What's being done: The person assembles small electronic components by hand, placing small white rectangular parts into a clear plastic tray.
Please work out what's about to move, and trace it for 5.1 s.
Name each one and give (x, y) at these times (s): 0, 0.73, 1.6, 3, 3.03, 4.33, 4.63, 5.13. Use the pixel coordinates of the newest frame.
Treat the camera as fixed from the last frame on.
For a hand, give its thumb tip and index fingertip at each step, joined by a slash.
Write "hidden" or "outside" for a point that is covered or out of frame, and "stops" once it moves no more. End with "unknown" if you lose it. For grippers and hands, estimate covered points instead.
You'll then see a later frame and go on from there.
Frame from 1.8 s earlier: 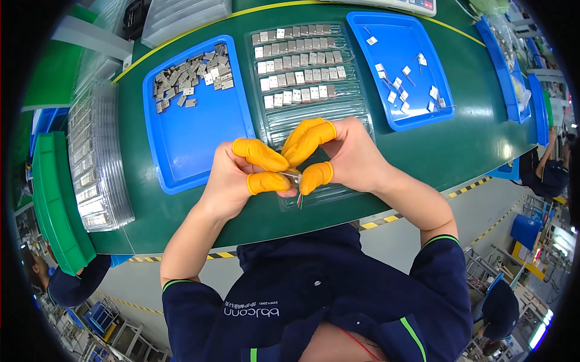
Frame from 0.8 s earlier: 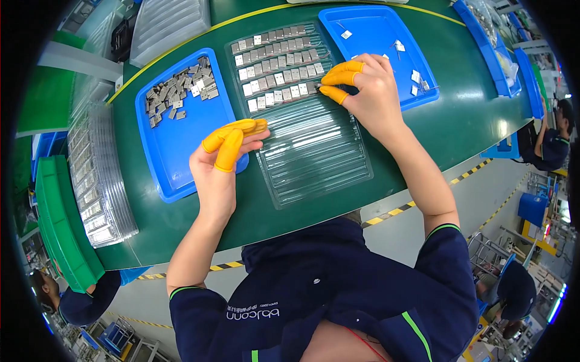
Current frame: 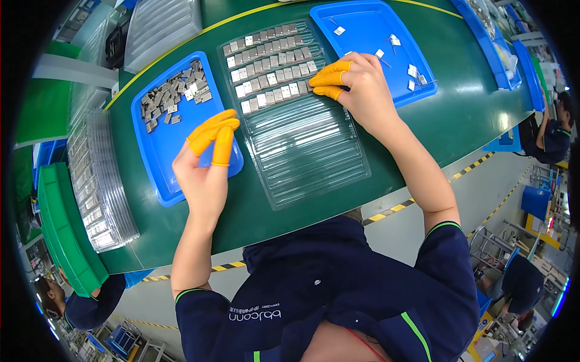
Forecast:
metal connector shell: hidden hidden hidden (252, 123) (254, 126) (255, 137) (257, 133) (272, 148)
white insert with wires: hidden hidden (361, 44) (261, 128) (262, 131) (255, 138) (257, 134) hidden
left hand: (228, 135)/(230, 124) (181, 119)/(172, 105) (193, 108)/(186, 97) (242, 132)/(243, 120) (243, 133)/(243, 122) (247, 143)/(253, 136) (252, 140)/(257, 133) (266, 159)/(265, 144)
right hand: (324, 88)/(328, 80) (354, 53)/(358, 43) (368, 48)/(365, 37) (269, 134)/(265, 107) (269, 137)/(266, 110) (266, 153)/(262, 114) (272, 141)/(263, 125) (291, 164)/(279, 152)

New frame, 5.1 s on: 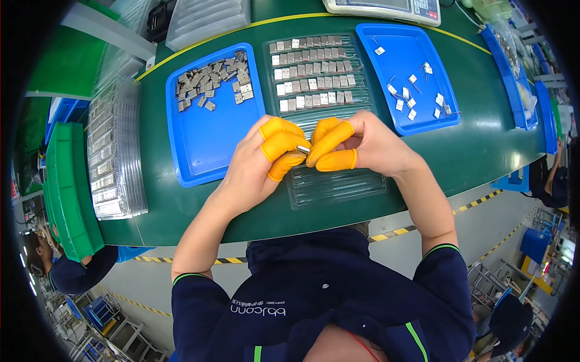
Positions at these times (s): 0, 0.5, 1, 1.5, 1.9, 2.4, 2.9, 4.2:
metal connector shell: (303, 149) (342, 157) (343, 92) (361, 95) (359, 95) (356, 95) stops
left hand: (298, 158)/(300, 143) (324, 163)/(330, 150) (320, 93)/(329, 95) (330, 110)/(334, 76) (344, 131)/(350, 100) (347, 133)/(354, 99) (240, 136)/(242, 107) (264, 113)/(260, 98)
right hand: (323, 166)/(313, 153) (354, 162)/(341, 156) (361, 104)/(357, 88) (376, 102)/(371, 97) (376, 103)/(370, 96) (411, 77)/(409, 67) (402, 89)/(393, 75) (310, 97)/(307, 84)

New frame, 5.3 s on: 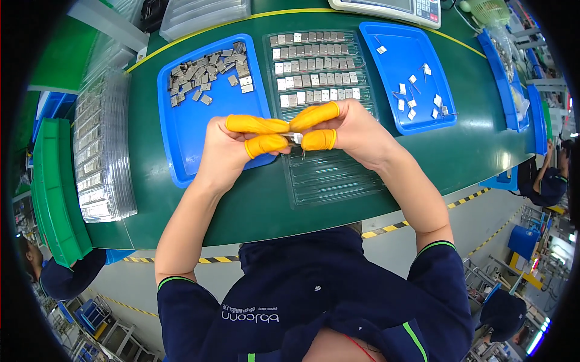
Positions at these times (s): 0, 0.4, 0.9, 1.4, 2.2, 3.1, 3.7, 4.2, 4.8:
metal connector shell: (286, 137) (291, 115) stops
white insert with wires: (297, 138) (296, 115) hidden hidden hidden hidden hidden hidden hidden
metal connector shell: hidden hidden hidden hidden (224, 85) (275, 113) (287, 135) (295, 116) (295, 115)
white insert with wires: hidden hidden hidden (381, 49) (381, 55) (287, 111) (298, 137) hidden hidden
left hand: (279, 138)/(282, 125) (280, 126)/(278, 107) (186, 95)/(176, 92) (192, 98)/(182, 92) (222, 94)/(222, 81) (268, 122)/(266, 106) (279, 143)/(281, 126) (287, 129)/(282, 107) (226, 98)/(223, 84)
right hand: (302, 139)/(292, 123) (302, 126)/(300, 110) (306, 129)/(298, 119) (410, 61)/(412, 53) (394, 59)/(393, 50) (301, 117)/(299, 97) (305, 139)/(296, 125) (307, 124)/(306, 111) (309, 125)/(307, 118)

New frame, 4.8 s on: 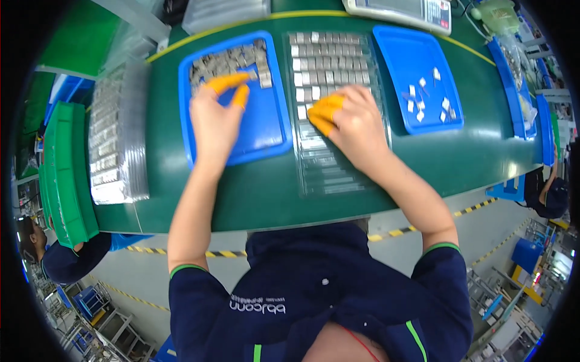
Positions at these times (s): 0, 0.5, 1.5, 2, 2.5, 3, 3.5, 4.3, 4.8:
metal connector shell: hidden (237, 81) (277, 89) (300, 109) (314, 139) (330, 96) (317, 110) stops
white insert with wires: hidden hidden (402, 71) (310, 108) (319, 141) hidden hidden hidden hidden
left hand: (244, 91)/(242, 78) (228, 94)/(218, 84) (270, 98)/(267, 85) (291, 120)/(291, 103) (303, 139)/(308, 124) (285, 111)/(285, 93) (307, 196)/(309, 176) (305, 191)/(313, 177) (305, 166)/(315, 149)
right hand: (322, 121)/(321, 114) (419, 66)/(418, 55) (409, 76)/(407, 65) (321, 115)/(324, 97) (316, 155)/(313, 124) (338, 108)/(344, 95) (335, 117)/(326, 110) (331, 121)/(332, 112) (348, 100)/(351, 91)

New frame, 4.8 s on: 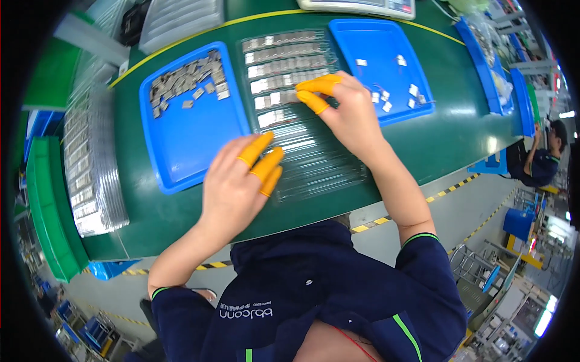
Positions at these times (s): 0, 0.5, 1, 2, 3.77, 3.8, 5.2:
metal connector shell: (188, 104) (189, 103) (195, 99) (264, 131) (287, 113) stops
white insert with wires: (361, 62) (358, 64) (320, 76) (272, 130) hidden hidden hidden
left hand: (271, 173)/(279, 155) (178, 111)/(171, 103) (193, 108)/(188, 101) (254, 138)/(255, 123) (193, 107)/(188, 92) (192, 106)/(187, 91) (211, 111)/(208, 99)
right hand: (307, 100)/(310, 91) (361, 69)/(365, 62) (318, 83)/(317, 65) (281, 134)/(278, 114) (295, 118)/(296, 110) (295, 119)/(296, 110) (376, 59)/(373, 45)

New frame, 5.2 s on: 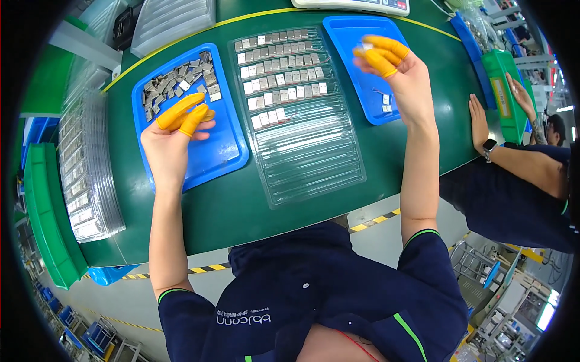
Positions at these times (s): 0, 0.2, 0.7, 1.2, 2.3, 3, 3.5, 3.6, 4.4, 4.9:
metal connector shell: (208, 110) (219, 112) (242, 119) (251, 120) (270, 151) (290, 110) (286, 110) (286, 110) (286, 110) hidden
white insert with wires: (367, 46) (310, 60) (261, 111) (262, 114) hidden hidden hidden hidden hidden hidden
metal connector shell: hidden hidden hidden hidden hidden hidden hidden (184, 99) (224, 108) (251, 125)
white insert with wires: hidden hidden hidden hidden (385, 97) (385, 97) (385, 97) (388, 94) (354, 55) (257, 121)
left hand: (202, 113)/(198, 101) (211, 118)/(208, 105) (236, 132)/(231, 114) (243, 135)/(238, 118) (259, 161)/(259, 148) (181, 99)/(176, 89) (185, 102)/(176, 93) (186, 104)/(179, 95) (222, 117)/(216, 100) (246, 135)/(243, 119)
right hand: (371, 55)/(367, 40) (314, 69)/(310, 53) (272, 118)/(271, 103) (277, 116)/(274, 104) (273, 158)/(265, 143) (299, 120)/(302, 110) (381, 97)/(381, 81) (379, 101)/(380, 84) (357, 62)/(357, 50) (271, 124)/(265, 109)

